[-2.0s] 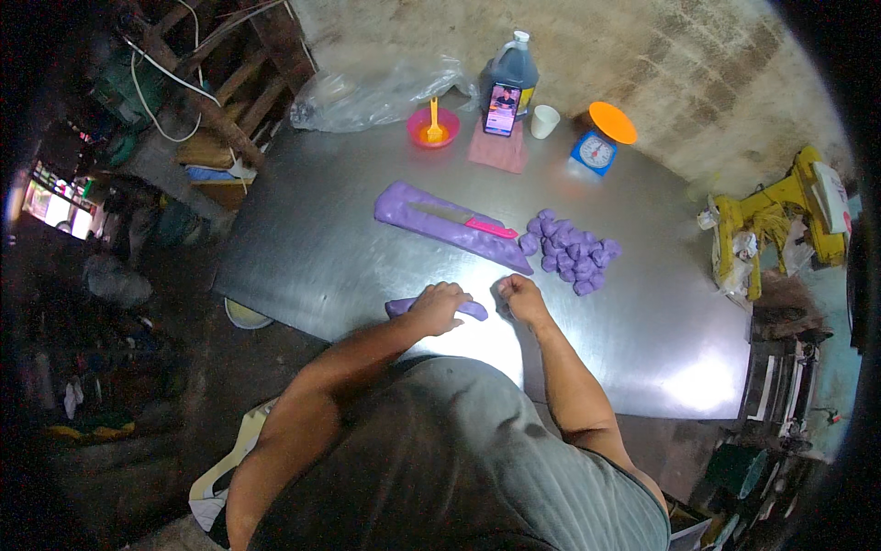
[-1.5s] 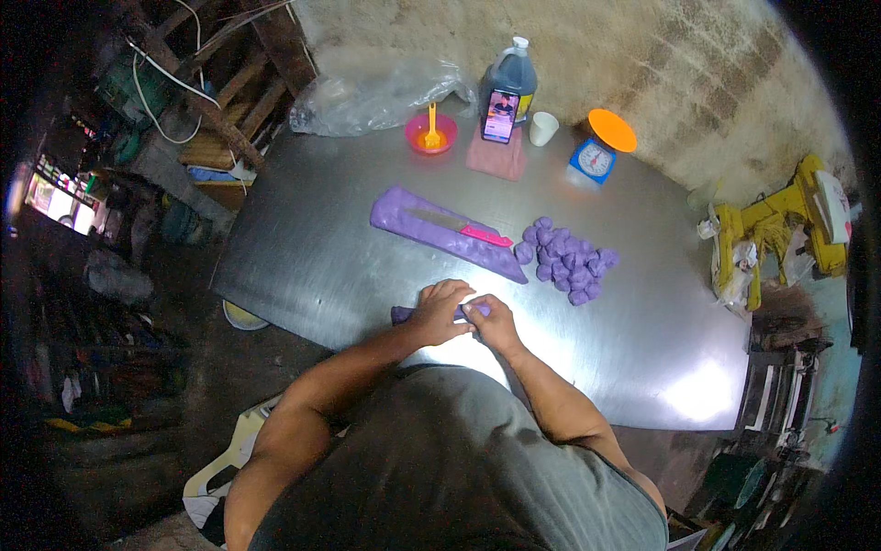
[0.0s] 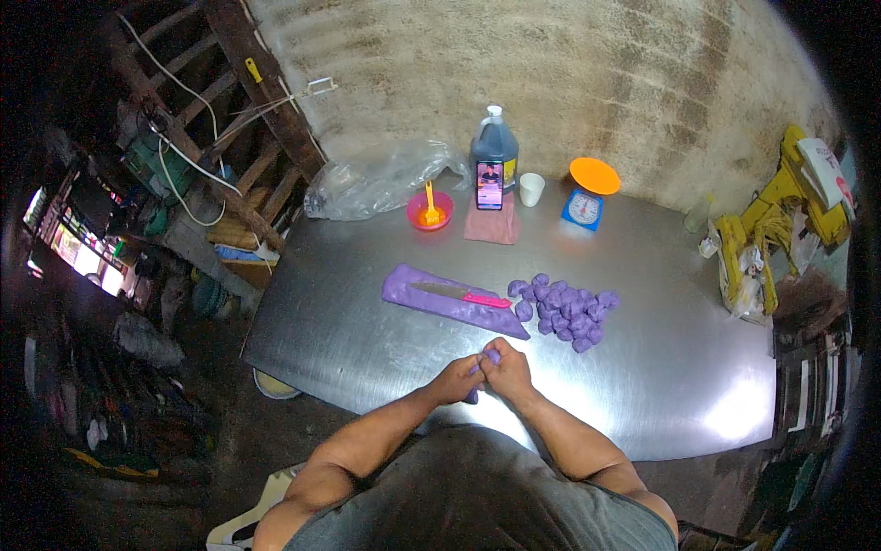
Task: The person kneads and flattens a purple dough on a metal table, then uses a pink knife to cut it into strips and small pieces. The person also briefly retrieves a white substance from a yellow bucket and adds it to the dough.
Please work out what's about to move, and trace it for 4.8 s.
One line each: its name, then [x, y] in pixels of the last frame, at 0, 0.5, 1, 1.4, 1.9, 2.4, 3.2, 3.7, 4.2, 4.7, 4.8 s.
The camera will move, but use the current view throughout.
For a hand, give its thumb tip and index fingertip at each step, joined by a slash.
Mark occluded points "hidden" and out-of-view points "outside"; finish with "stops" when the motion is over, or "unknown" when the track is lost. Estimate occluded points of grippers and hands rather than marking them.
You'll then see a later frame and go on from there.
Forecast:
short purple dough roll: [474, 382] [448, 353] [373, 364] [413, 379] [450, 379] [480, 378] [497, 350] [480, 361] [465, 370] [479, 376] [472, 378]
small purple dough piece: [493, 357] [539, 273] [529, 253] stops
small purple dough piece: hidden hidden hidden hidden hidden [544, 314] [527, 268] stops
small purple dough piece: hidden hidden hidden hidden hidden hidden [513, 348] [541, 273] stops
left hand: [488, 371]/[490, 371] [465, 363]/[449, 362] [427, 348]/[407, 318] [416, 385]/[414, 363] [457, 376]/[470, 357] [479, 384]/[479, 390] [496, 363]/[505, 349] [466, 365]/[464, 371] [484, 346]/[482, 363] [490, 365]/[489, 375] [484, 368]/[482, 379]
right hand: [482, 359]/[487, 355] [512, 294]/[531, 272] [504, 405]/[510, 397] [459, 375]/[463, 364] [454, 358]/[464, 358] [521, 304]/[538, 305] [498, 340]/[508, 339] [516, 266]/[533, 260] [514, 339]/[522, 339] [483, 349]/[484, 355] [488, 349]/[493, 350]

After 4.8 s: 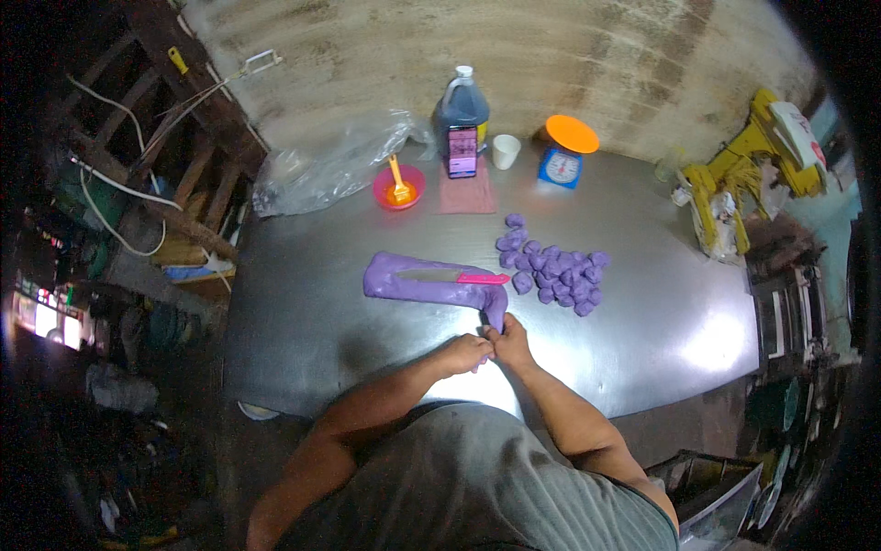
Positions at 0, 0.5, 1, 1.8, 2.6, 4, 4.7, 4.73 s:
pink-handled knife: [456, 277] [457, 278] [488, 297] [474, 234] [464, 269] [385, 315] [540, 331] [537, 327]
long purple dough slab: [438, 285] [426, 286] [426, 286] [440, 284] [393, 312] [383, 310] [406, 320] [405, 320]
long purple dough strip: hidden hidden hidden hidden hidden [389, 327] [412, 337] [411, 337]
short purple dough roll: [480, 362] [454, 305] hidden hidden hidden hidden hidden hidden
left hand: [492, 350]/[490, 361] [470, 310]/[463, 299] [492, 261]/[475, 239] [419, 275]/[414, 257] [448, 340]/[437, 315] [346, 313]/[330, 310] [340, 316]/[324, 315] [339, 315]/[323, 314]
right hand: [488, 328]/[492, 327] [496, 298]/[501, 279] [493, 304]/[495, 294] [485, 286]/[489, 279] [485, 297]/[486, 288] [407, 319]/[369, 304] [580, 344]/[556, 329] [575, 341]/[554, 324]

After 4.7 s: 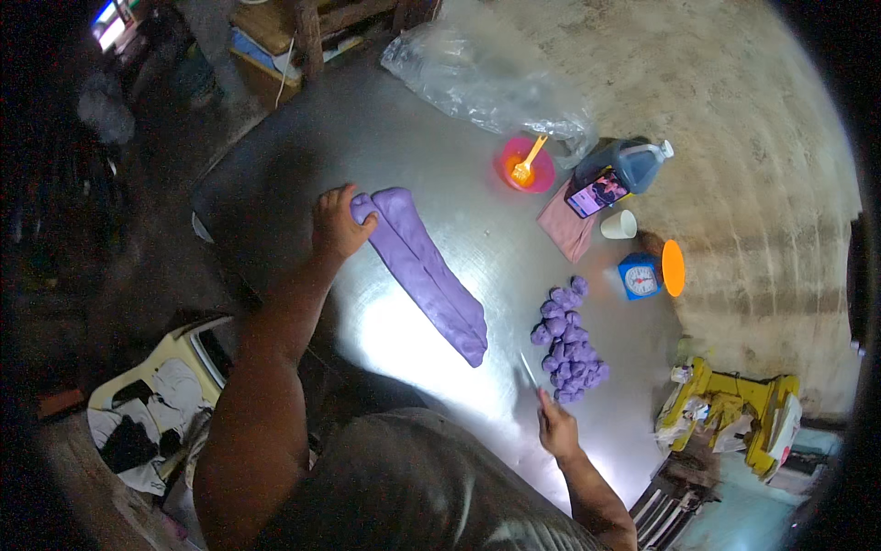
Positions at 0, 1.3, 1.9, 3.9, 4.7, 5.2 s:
pink-handled knife: [537, 387] [458, 201] stops
white plastic cup: [619, 225] [619, 225] [619, 225] [615, 221] [318, 308] [172, 352]
long purple dough slab: [428, 273] [428, 251] stops
long purple dough strip: [412, 285] [410, 311] [381, 315] [382, 289] stops
left hand: [369, 211]/[355, 196] [381, 311]/[387, 283] [337, 280]/[329, 232] [608, 235]/[599, 201] [339, 320]/[307, 284] [194, 348]/[178, 339]
right hand: [540, 413]/[541, 389] [438, 361]/[474, 344] [468, 388]/[498, 387] [479, 410]/[486, 407] [477, 355]/[477, 348] [250, 305]/[243, 294]

